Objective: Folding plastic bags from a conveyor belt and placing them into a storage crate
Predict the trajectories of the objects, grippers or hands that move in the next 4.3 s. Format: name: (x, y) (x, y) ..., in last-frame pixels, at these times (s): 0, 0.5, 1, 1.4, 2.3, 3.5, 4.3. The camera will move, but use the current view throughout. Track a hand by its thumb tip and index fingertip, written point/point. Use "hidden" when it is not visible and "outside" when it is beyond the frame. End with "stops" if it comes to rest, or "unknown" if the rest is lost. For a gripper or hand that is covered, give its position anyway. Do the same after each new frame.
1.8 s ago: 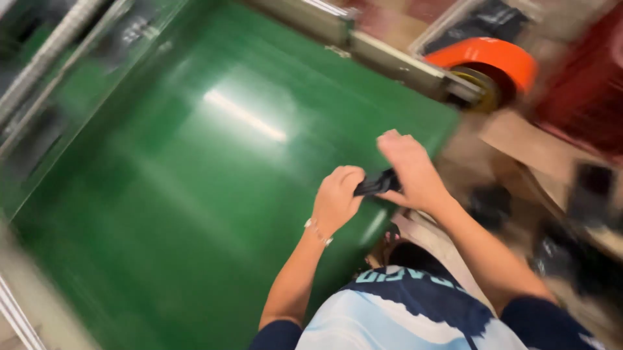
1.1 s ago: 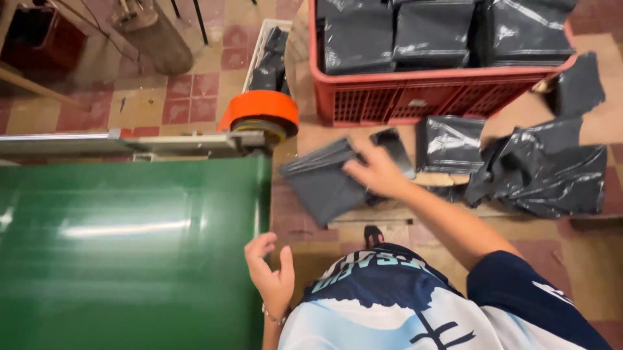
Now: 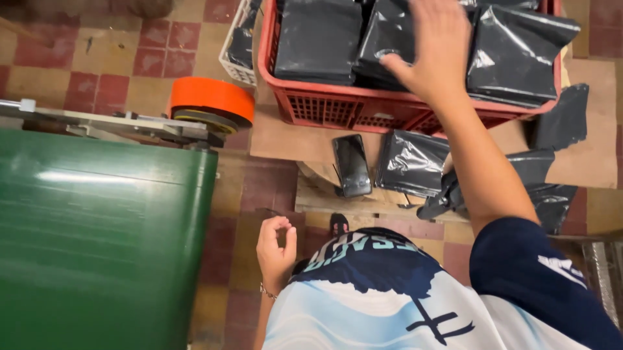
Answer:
black plastic bag: (409, 44) (409, 52) (405, 60) (405, 60) hidden hidden hidden
left hand: (289, 229)/(286, 221) (293, 235)/(292, 230) (283, 259)/(280, 251) (255, 284)/(248, 277) outside outside (169, 330)/(126, 329)
right hand: (386, 57)/outside (365, 75)/(374, 25) (351, 103)/(368, 66) (274, 268)/(273, 262) outside (125, 268)/(113, 263) (121, 222)/(115, 201)

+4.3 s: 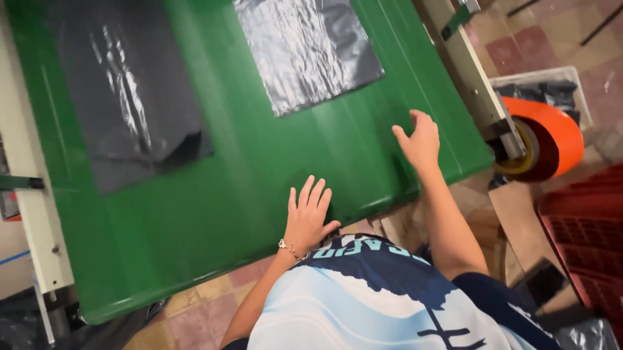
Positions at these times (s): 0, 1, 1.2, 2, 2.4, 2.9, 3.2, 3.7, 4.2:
black plastic bag: (307, 47) (342, 120) (341, 124) (329, 97) (330, 97) (327, 107) (326, 113) (332, 111) (359, 121)
left hand: (338, 224)/(329, 191) (328, 200)/(335, 197) (326, 215)/(324, 214) (271, 63)/(270, 64) (277, 61)/(266, 44) (252, 85)/(287, 84) (260, 109)/(277, 107) (301, 150)/(292, 151) (327, 90)/(339, 125)
right hand: (395, 129)/(412, 115) (415, 141)/(431, 119) (420, 159)/(416, 159) (361, 50)/(359, 45) (348, 49)/(353, 28) (371, 84)/(367, 80) (380, 113)/(373, 111) (362, 122)/(355, 109) (358, 158)/(354, 162)

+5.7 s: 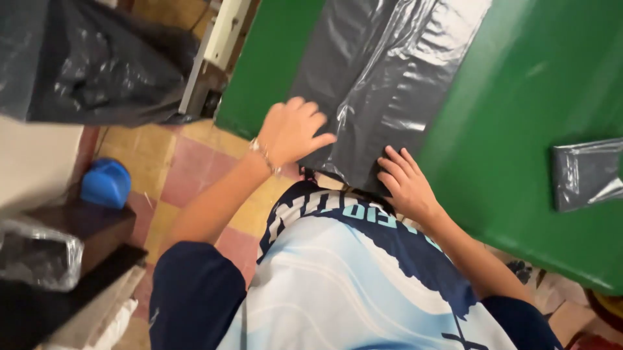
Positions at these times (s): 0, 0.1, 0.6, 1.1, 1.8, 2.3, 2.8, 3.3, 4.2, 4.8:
black plastic bag: (380, 78) (381, 71) (381, 61) (370, 93) (398, 30) outside outside (392, 24) (400, 16) (391, 61)
left hand: (336, 140)/(319, 122) (353, 112)/(345, 102) (366, 73)/(357, 75) (317, 147)/(328, 135) outside/(370, 25) outside (426, 8)/outside outside (344, 27)/(337, 24) (383, 38)/(365, 41)
right hand: (373, 193)/(378, 174) (377, 186)/(380, 175) (374, 177)/(376, 171) (390, 161)/(393, 158) (439, 90)/(443, 82) outside outside (459, 45)/(455, 42) (372, 49)/outside (413, 80)/(407, 74)

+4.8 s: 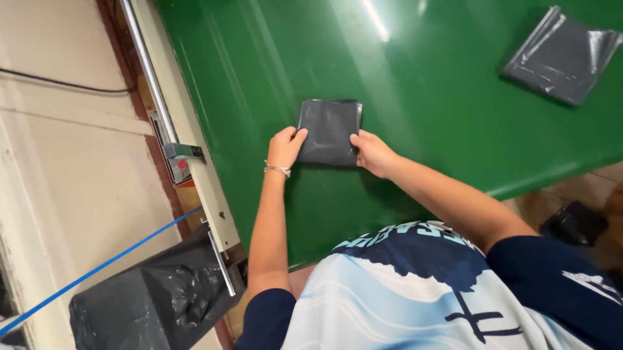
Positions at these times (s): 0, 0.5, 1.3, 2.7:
black plastic bag: (560, 58) (560, 58) (560, 57) outside
black plastic bag: (329, 131) (370, 133) (563, 54) outside
left hand: (306, 132)/(299, 142) (348, 140)/(337, 137) (535, 38)/(510, 44) outside
right hand: (348, 135)/(342, 134) (380, 141)/(402, 112) (609, 54)/outside outside

